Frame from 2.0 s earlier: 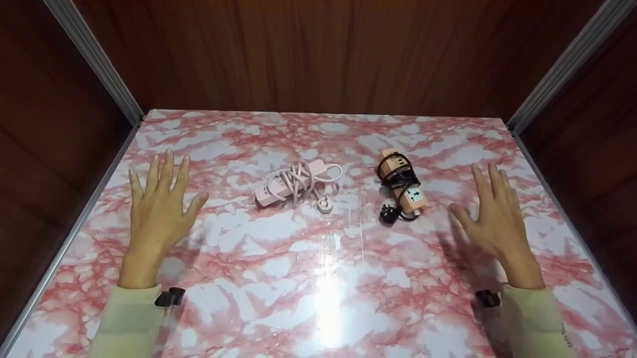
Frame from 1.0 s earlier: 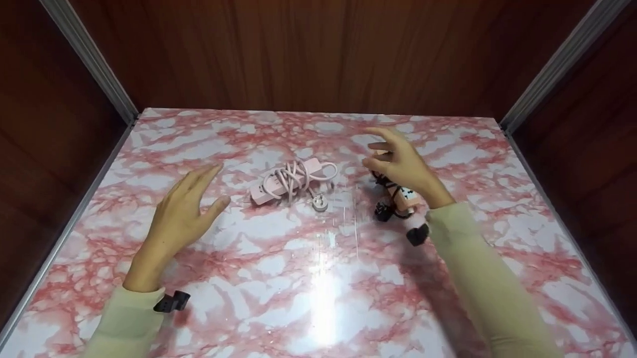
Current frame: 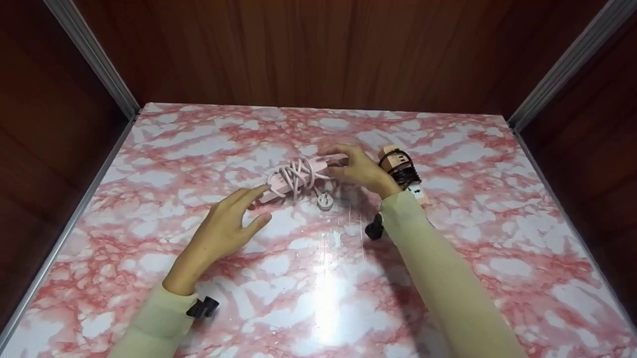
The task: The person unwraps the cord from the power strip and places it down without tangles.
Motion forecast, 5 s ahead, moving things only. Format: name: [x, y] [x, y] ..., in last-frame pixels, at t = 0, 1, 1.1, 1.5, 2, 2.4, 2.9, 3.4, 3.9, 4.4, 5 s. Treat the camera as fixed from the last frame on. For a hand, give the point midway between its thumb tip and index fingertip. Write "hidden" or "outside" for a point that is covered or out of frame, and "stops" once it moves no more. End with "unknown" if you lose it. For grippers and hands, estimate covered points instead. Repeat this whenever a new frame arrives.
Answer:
pink power strip with cord: [294, 178] [288, 178] [289, 177] [292, 176] [303, 171] [304, 171] [310, 170] [310, 170] [311, 157] [313, 152] [319, 149]
left hand: [276, 198] [281, 204] [282, 204] [303, 205] [326, 199] [332, 196] [331, 199] [324, 193] [318, 193] [325, 193] [329, 191]
right hand: [326, 160] [316, 173] [316, 173] [321, 171] [331, 170] [332, 171] [337, 171] [333, 167] [343, 161] [348, 159] [354, 155]

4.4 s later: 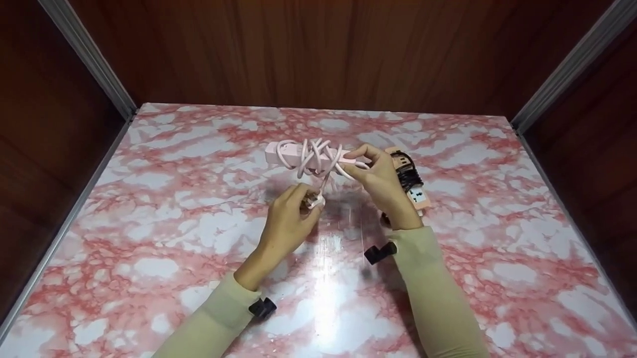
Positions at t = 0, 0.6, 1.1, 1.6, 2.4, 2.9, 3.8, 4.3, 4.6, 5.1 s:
pink power strip with cord: [313, 155] [318, 152] [320, 150] [329, 154] [321, 181] [319, 181] [325, 162] [339, 142] [342, 140] [343, 137]
left hand: [325, 197] [329, 195] [329, 193] [320, 188] [289, 164] [286, 150] [288, 151] [292, 169] [285, 183] [258, 194]
right hand: [349, 162] [355, 158] [360, 154] [372, 153] [368, 174] [363, 175] [364, 161] [376, 148] [379, 146] [381, 144]

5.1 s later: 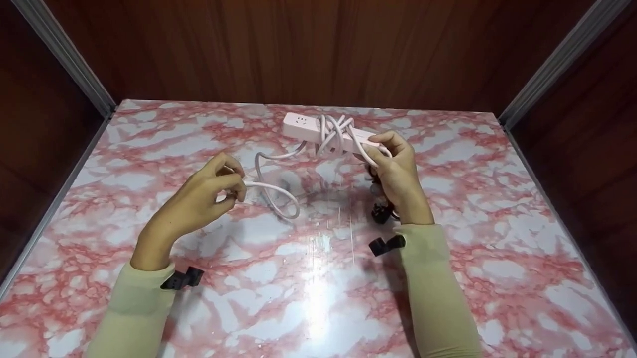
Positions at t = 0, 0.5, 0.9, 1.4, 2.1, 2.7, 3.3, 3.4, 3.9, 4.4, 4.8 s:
pink power strip with cord: [331, 134] [335, 134] [335, 134] [333, 135] [332, 134] [331, 134] [333, 133] [333, 133] [330, 139] [326, 143] [324, 147]
left hand: [244, 194] [211, 197] [211, 202] [214, 195] [263, 147] [272, 152] [280, 160] [280, 159] [277, 151] [268, 132] [264, 123]

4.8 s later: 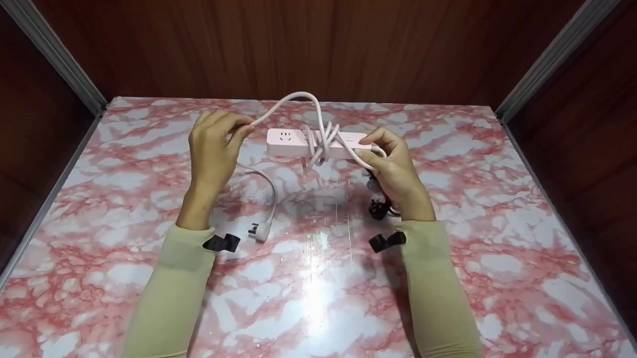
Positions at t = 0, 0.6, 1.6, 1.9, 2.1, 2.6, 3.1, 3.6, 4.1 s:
pink power strip with cord: [320, 144] [324, 138] [334, 125] [333, 125] [332, 125] [325, 130] stops
left hand: [258, 120] [256, 113] [241, 166] [236, 181] [234, 189] [241, 208] [242, 209] [243, 197] [260, 158]
right hand: [364, 146] [364, 142] [374, 134] [375, 134] [374, 135] [370, 137] stops

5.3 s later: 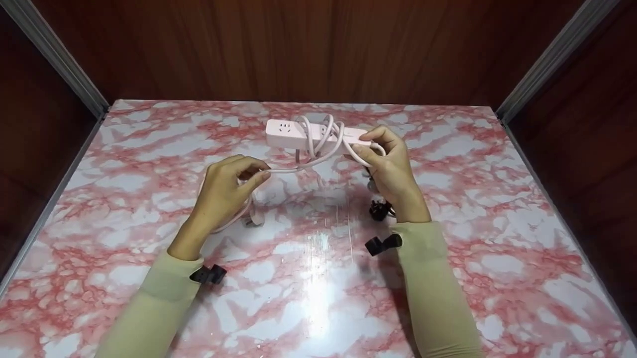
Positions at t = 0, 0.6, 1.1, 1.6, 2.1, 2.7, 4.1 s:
pink power strip with cord: [318, 137] [318, 140] [316, 147] [314, 150] [322, 140] [329, 130] [330, 128]
left hand: [275, 170] [270, 155] [259, 131] [244, 115] [255, 121] [257, 168] [234, 219]

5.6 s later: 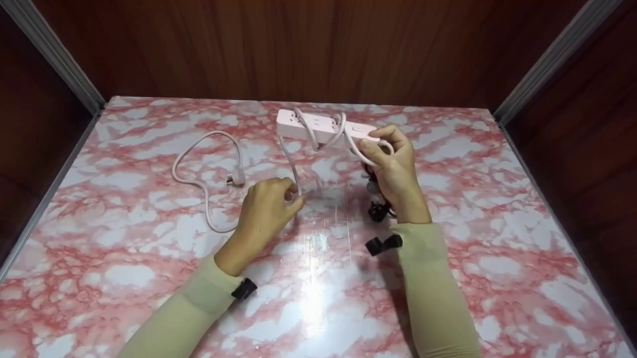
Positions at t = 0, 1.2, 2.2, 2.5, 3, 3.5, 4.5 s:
left hand: [306, 193] [274, 155] [254, 135] [249, 133] [240, 160] [232, 191] [235, 205]

